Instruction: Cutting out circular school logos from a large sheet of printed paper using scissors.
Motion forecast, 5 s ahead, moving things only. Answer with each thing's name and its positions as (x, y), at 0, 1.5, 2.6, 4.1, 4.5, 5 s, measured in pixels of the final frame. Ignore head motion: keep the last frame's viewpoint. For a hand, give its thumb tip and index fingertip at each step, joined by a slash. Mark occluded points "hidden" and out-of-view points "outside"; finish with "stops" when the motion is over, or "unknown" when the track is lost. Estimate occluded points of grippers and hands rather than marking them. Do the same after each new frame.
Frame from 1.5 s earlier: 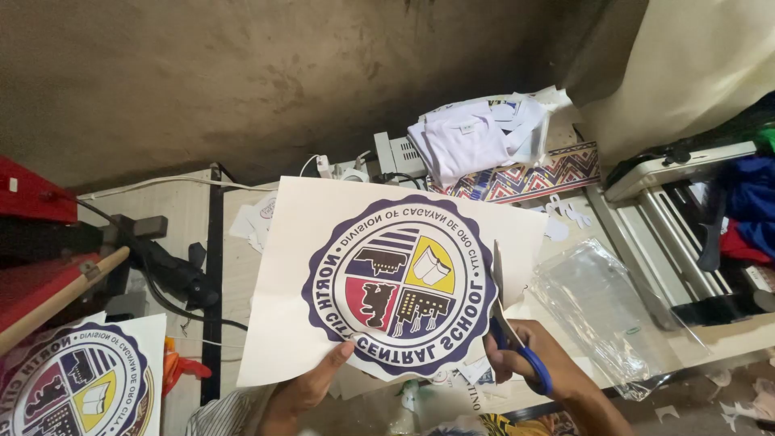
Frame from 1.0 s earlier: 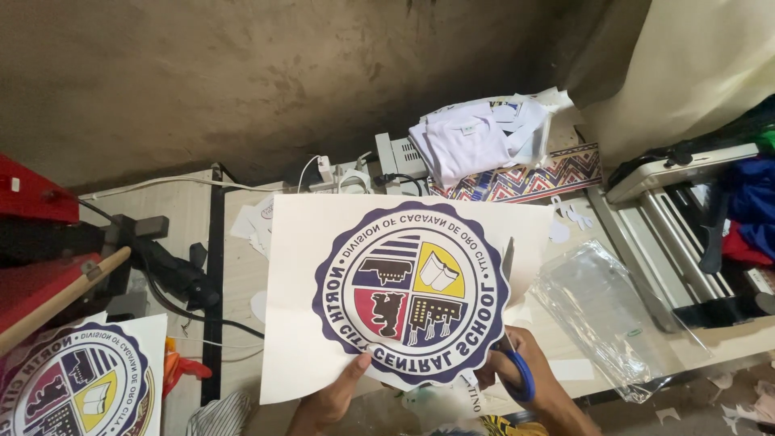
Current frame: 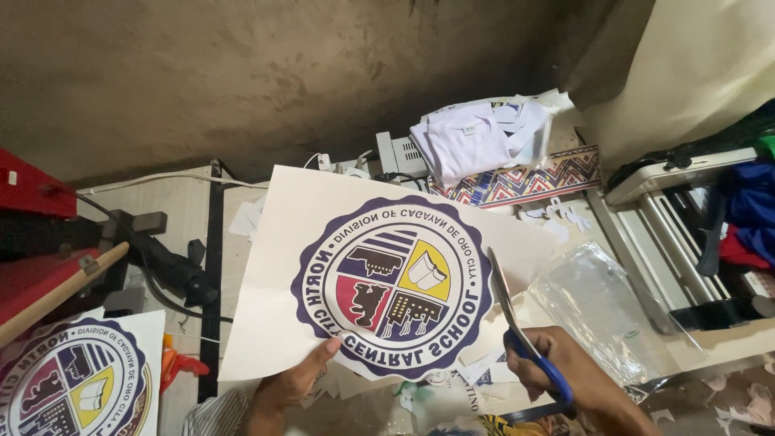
paper sheet with circular school logo: (395, 287) (398, 302) (416, 313) (372, 265) (381, 261) (387, 266)
blue-handled scissors: (513, 329) (505, 332) (509, 347) (487, 341) (493, 330) (485, 337)
left hand: (326, 361)/(337, 342) (328, 346)/(333, 326) (358, 364)/(358, 341) (311, 347)/(351, 294) (359, 322)/(359, 288) (372, 317)/(377, 322)
right hand: (508, 364)/(518, 370) (499, 370)/(506, 368) (477, 357)/(473, 342) (479, 371)/(489, 376) (485, 363)/(496, 364) (479, 365)/(482, 367)

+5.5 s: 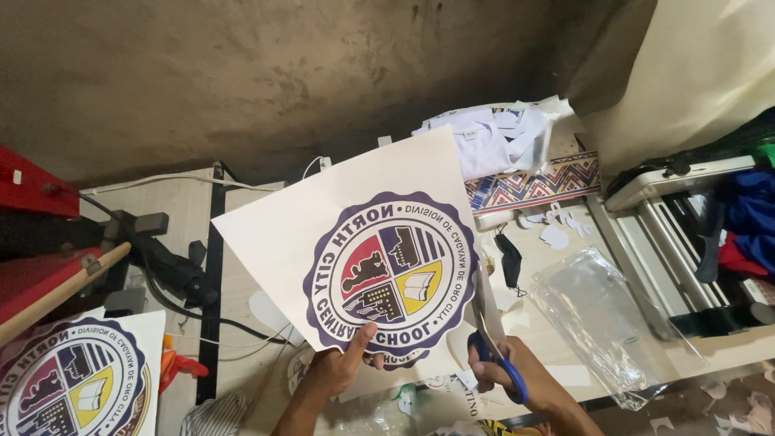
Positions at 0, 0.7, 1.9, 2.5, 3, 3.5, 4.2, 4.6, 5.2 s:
paper sheet with circular school logo: (392, 277) (394, 278) (398, 290) (400, 297) (408, 310) (396, 302) (391, 292) stops
blue-handled scissors: (487, 338) (488, 335) (488, 338) (489, 342) (493, 353) (491, 335) (493, 338) (494, 336) (504, 337)
left hand: (373, 327)/(381, 335) (373, 325)/(381, 335) (383, 343)/(391, 350) (394, 350)/(402, 351) (409, 363)/(415, 358) (386, 350)/(392, 350) (364, 341)/(365, 324) (363, 345)/(361, 323) (353, 340)/(355, 318)
right hand: (471, 367)/(478, 369) (478, 367)/(474, 360) (475, 368)/(472, 365) (471, 363)/(471, 370) (462, 359)/(459, 351) (471, 356)/(478, 366) (476, 366)/(485, 373) (481, 364)/(483, 367) (505, 376)/(511, 377)

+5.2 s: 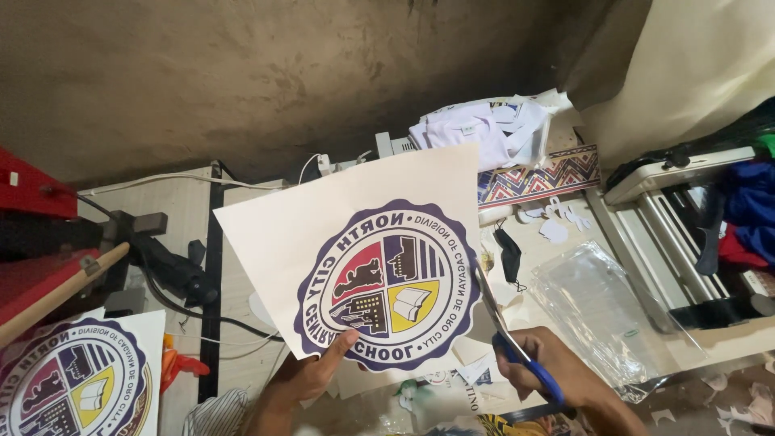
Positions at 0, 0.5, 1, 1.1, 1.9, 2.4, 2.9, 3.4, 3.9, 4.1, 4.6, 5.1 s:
paper sheet with circular school logo: (386, 286) (391, 294) (399, 301) (402, 303) (401, 302) (390, 298) (393, 303) (391, 307) (398, 313) (399, 313) (407, 318) (392, 314)
left hand: (351, 337)/(353, 315) (354, 337)/(352, 311) (365, 347)/(365, 325) (370, 350)/(370, 327) (371, 348)/(371, 327) (355, 340)/(363, 318) (353, 343)/(357, 320) (349, 343)/(358, 326) (355, 349)/(364, 331) (361, 353)/(368, 336) (372, 361)/(378, 341) (347, 348)/(357, 328)
right hand: (503, 372)/(510, 372) (492, 379)/(496, 377) (484, 367)/(487, 368) (479, 358)/(481, 368) (483, 355)/(491, 365) (492, 365)/(502, 370) (497, 362)/(503, 364) (518, 371)/(522, 369) (496, 367)/(499, 366) (486, 356)/(490, 369) (476, 356)/(467, 349) (508, 366)/(522, 373)

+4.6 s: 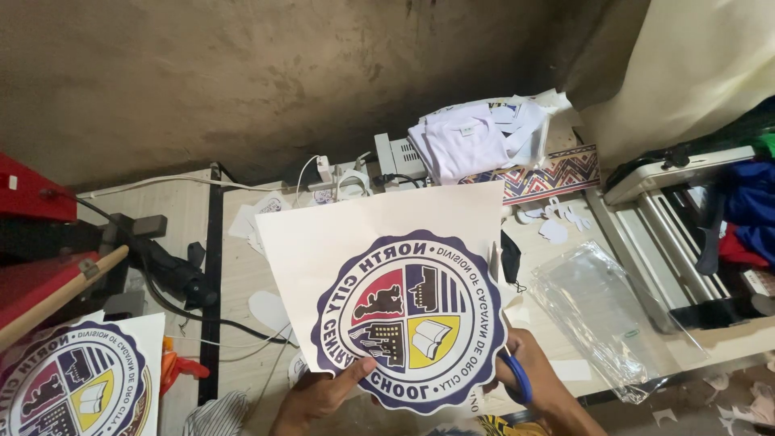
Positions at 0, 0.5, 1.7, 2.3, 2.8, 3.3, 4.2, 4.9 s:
paper sheet with circular school logo: (406, 317) (391, 314) (389, 315) (392, 319) (395, 318) (392, 320) (387, 330) (385, 334)
left hand: (371, 361)/(377, 341) (346, 348)/(356, 328) (336, 334)/(346, 322) (339, 338)/(350, 327) (341, 340)/(351, 332) (338, 337)/(350, 328) (324, 338)/(339, 317) (323, 334)/(338, 318)
right hand: (475, 355)/(466, 348) (507, 365)/(521, 372) (508, 378)/(509, 369) (505, 378)/(510, 379) (481, 368)/(487, 380) (489, 364)/(490, 373) (527, 384)/(534, 377) (531, 387)/(529, 380)

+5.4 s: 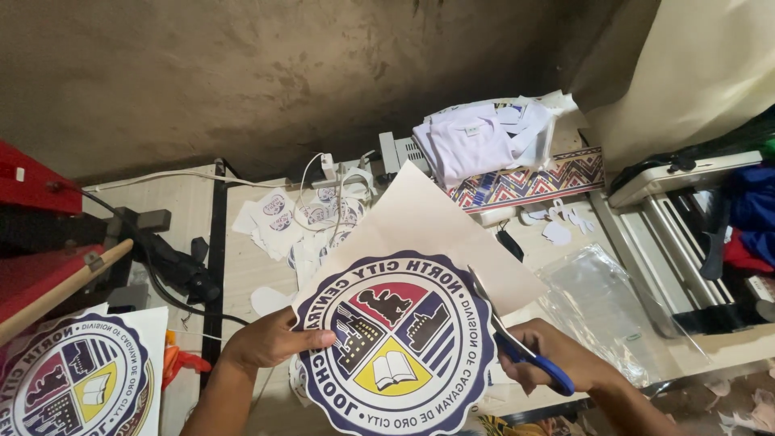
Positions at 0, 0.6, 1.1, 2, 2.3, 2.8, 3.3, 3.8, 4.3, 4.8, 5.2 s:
paper sheet with circular school logo: (391, 333) (400, 338) (392, 336) (387, 345) (377, 288) (356, 278) (381, 279) (393, 281) (396, 286) (399, 291) (406, 293)
blue-handled scissors: (505, 334) (508, 356) (509, 337) (532, 334) (510, 326) (473, 333) (487, 343) (490, 333) (493, 331) (490, 334) (492, 339)
left hand: (330, 334)/(342, 319) (340, 342)/(355, 316) (331, 340)/(348, 317) (324, 338)/(342, 320) (296, 334)/(322, 307) (272, 351)/(324, 287) (356, 324)/(358, 304) (363, 328)/(370, 315) (367, 333)/(373, 320) (376, 337)/(387, 336) (392, 347)/(407, 350)
right hand: (514, 376)/(515, 372) (487, 370)/(474, 364) (510, 375)/(519, 374) (543, 372)/(557, 371) (514, 361)/(524, 366) (465, 358)/(473, 366) (471, 369)/(478, 371) (485, 366)/(483, 362) (485, 365)/(485, 363) (476, 359)/(474, 359) (464, 346)/(461, 349)

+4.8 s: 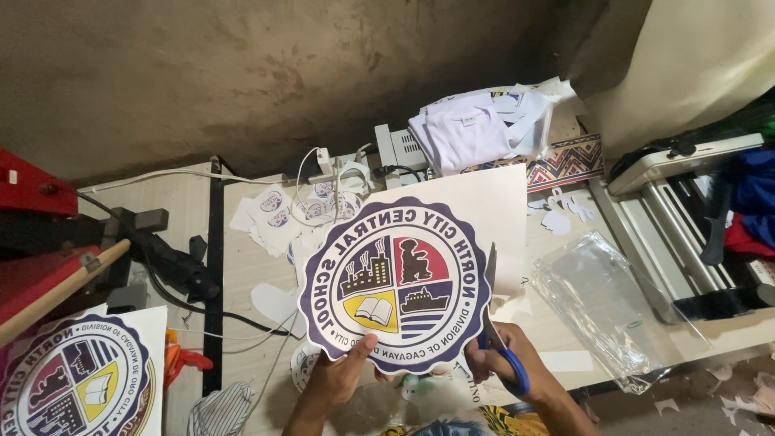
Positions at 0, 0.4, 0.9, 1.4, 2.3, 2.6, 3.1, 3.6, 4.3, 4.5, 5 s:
paper sheet with circular school logo: (396, 288) (403, 290) (398, 286) (389, 284) (386, 289) (386, 292) (392, 294) (392, 297) (399, 302) (393, 299) (380, 300)
blue-handled scissors: (489, 328) (491, 334) (494, 325) (500, 324) (502, 322) (507, 323) (499, 322) (495, 323) (499, 332) (500, 323) (515, 322)
left hand: (374, 335)/(386, 334) (391, 345)/(406, 347) (381, 341)/(388, 328) (361, 338)/(364, 323) (348, 332)/(354, 315) (345, 333)/(351, 320) (352, 334)/(358, 319) (356, 340)/(363, 323) (366, 344)/(372, 324) (355, 340)/(364, 327) (334, 337)/(341, 320)
right hand: (475, 354)/(474, 354) (464, 341)/(460, 344) (473, 344)/(474, 352) (487, 353)/(498, 362) (505, 361)/(507, 359) (515, 364)/(520, 360) (495, 360)/(495, 355) (482, 351)/(488, 357) (479, 351)/(478, 356) (482, 348)/(495, 361) (520, 359)/(538, 365)

